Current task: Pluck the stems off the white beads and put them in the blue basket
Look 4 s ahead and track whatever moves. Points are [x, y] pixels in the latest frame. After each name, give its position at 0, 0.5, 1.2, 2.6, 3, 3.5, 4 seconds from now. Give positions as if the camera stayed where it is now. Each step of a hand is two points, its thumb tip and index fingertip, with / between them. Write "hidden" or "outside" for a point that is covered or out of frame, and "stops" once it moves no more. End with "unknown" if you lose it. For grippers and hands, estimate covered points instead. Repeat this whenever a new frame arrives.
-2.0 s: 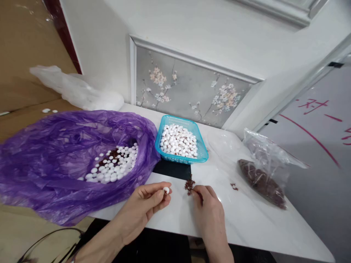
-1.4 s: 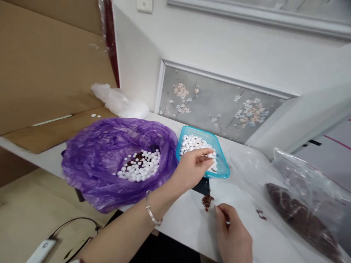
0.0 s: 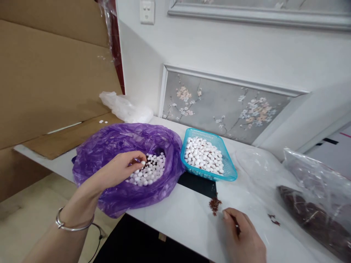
white bead: [143, 163] [157, 162] [155, 155] [198, 200] stops
left hand: [145, 165]/[148, 164] [156, 165]/[160, 161] [161, 158]/[161, 155] [199, 198]/[199, 196] stops
right hand: [229, 213]/[224, 213] [231, 212]/[227, 212] [234, 212]/[231, 211] [207, 205]/[205, 210] [205, 204]/[203, 211] [204, 203]/[201, 205] [203, 204]/[202, 209]

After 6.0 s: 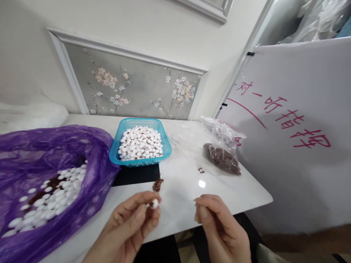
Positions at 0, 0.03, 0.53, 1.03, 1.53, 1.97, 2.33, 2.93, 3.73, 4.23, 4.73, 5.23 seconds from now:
white bead: [155, 203] [147, 199] [119, 169] hidden hidden hidden hidden hidden hidden hidden hidden hidden
white bead: hidden hidden hidden hidden hidden hidden [121, 203] [121, 195] [118, 202] [115, 203] [116, 203] [119, 204]
left hand: [147, 205]/[144, 195] [147, 205]/[144, 195] [122, 171]/[118, 163] [107, 148]/[111, 136] [16, 222]/[38, 212] [51, 200]/[58, 189] [124, 202]/[127, 197] [122, 197]/[122, 186] [118, 199]/[121, 199] [115, 200]/[120, 200] [116, 201]/[121, 199] [120, 203]/[123, 200]
right hand: [201, 207]/[196, 206] [203, 205]/[198, 204] [188, 184]/[180, 182] [184, 187]/[180, 187] [182, 188]/[181, 187] [167, 176]/[163, 174] [157, 175]/[154, 180] [153, 181]/[152, 188] [125, 204]/[124, 212] [122, 203]/[120, 214] [122, 203]/[120, 213] [125, 202]/[124, 214]

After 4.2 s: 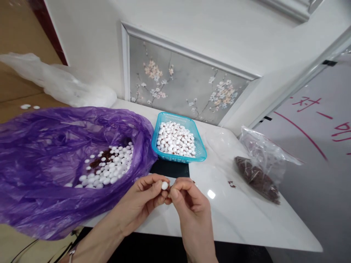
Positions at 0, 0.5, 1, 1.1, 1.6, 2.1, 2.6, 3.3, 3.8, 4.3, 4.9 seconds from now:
left hand: [165, 184]/[169, 185] [167, 185]/[170, 184] [171, 188]/[172, 186] [171, 187]/[173, 187] [168, 185]/[172, 183] [169, 189]/[171, 185] [168, 191]/[170, 190] [173, 192]/[176, 180] [163, 153]/[169, 141] [114, 162]/[119, 163] [149, 197]/[151, 188]
right hand: [172, 189]/[171, 198] [173, 189]/[172, 197] [174, 189]/[173, 199] [174, 189]/[173, 199] [175, 187]/[177, 182] [178, 190]/[172, 194] [193, 188]/[188, 191] [189, 192]/[184, 194] [196, 194]/[194, 194] [196, 197]/[193, 196] [195, 198]/[194, 192]

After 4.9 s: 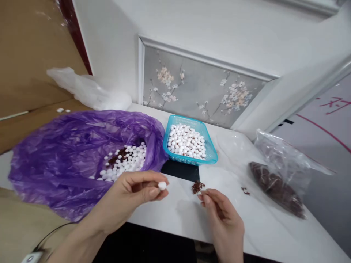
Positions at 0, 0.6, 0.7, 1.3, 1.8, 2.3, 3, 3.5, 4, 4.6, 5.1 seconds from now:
white bead: [162, 186] [172, 189] [172, 190] [173, 192] [174, 193] [172, 189] [171, 192] [173, 189] [184, 199] [189, 150] hidden
small metal pick: [200, 193] [176, 199] [176, 196] hidden hidden hidden hidden hidden hidden hidden hidden
left hand: [161, 191]/[163, 183] [171, 183]/[174, 189] [171, 184]/[175, 190] [175, 189]/[175, 190] [174, 192]/[176, 194] [171, 185]/[176, 190] [173, 196]/[175, 194] [176, 198]/[176, 186] [189, 201]/[192, 200] [194, 159]/[194, 148] [122, 147]/[131, 149]
right hand: [205, 198]/[204, 194] [181, 197]/[179, 197] [179, 197]/[178, 199] [178, 197]/[177, 204] [177, 195]/[177, 201] [179, 194]/[181, 192] [188, 197]/[185, 202] [209, 185]/[205, 180] [206, 185]/[202, 189] [214, 184]/[210, 188] [210, 186]/[204, 187]

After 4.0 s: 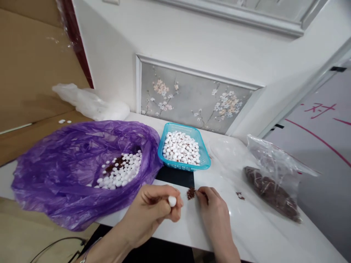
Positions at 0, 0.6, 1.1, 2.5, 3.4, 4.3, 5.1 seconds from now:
white bead: [172, 201] [180, 156] hidden hidden hidden hidden hidden
white bead: hidden hidden hidden [166, 193] [167, 196] [165, 190] [175, 165]
left hand: [176, 202]/[180, 202] [185, 165]/[186, 155] [120, 155]/[128, 157] [166, 190]/[169, 194] [167, 193]/[170, 196] [167, 193]/[169, 188] [181, 167]/[183, 160]
right hand: [200, 191]/[197, 195] [208, 189]/[204, 193] [203, 191]/[199, 192] [177, 196]/[173, 203] [173, 196]/[170, 204] [195, 199]/[193, 200] [189, 202]/[187, 203]

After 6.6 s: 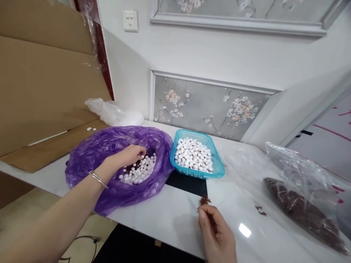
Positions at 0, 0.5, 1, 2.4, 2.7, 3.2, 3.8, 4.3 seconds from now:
white bead: hidden [143, 150] [170, 182] [184, 197] [181, 196] [180, 198] stops
small metal pick: hidden hidden [214, 198] [196, 205] [186, 205] [188, 205] [191, 205] [192, 206]
left hand: [145, 156]/[145, 158] [147, 153]/[145, 152] [172, 182]/[173, 184] [185, 196]/[187, 192] [181, 193]/[185, 197] [180, 192]/[183, 200] [179, 190]/[183, 201] [180, 193]/[183, 201]
right hand: [201, 211]/[199, 213] [241, 218]/[237, 218] [215, 199]/[212, 196] [199, 206]/[199, 208] [190, 207]/[187, 206] [190, 206]/[190, 208] [183, 201]/[183, 207] [184, 200]/[183, 207]

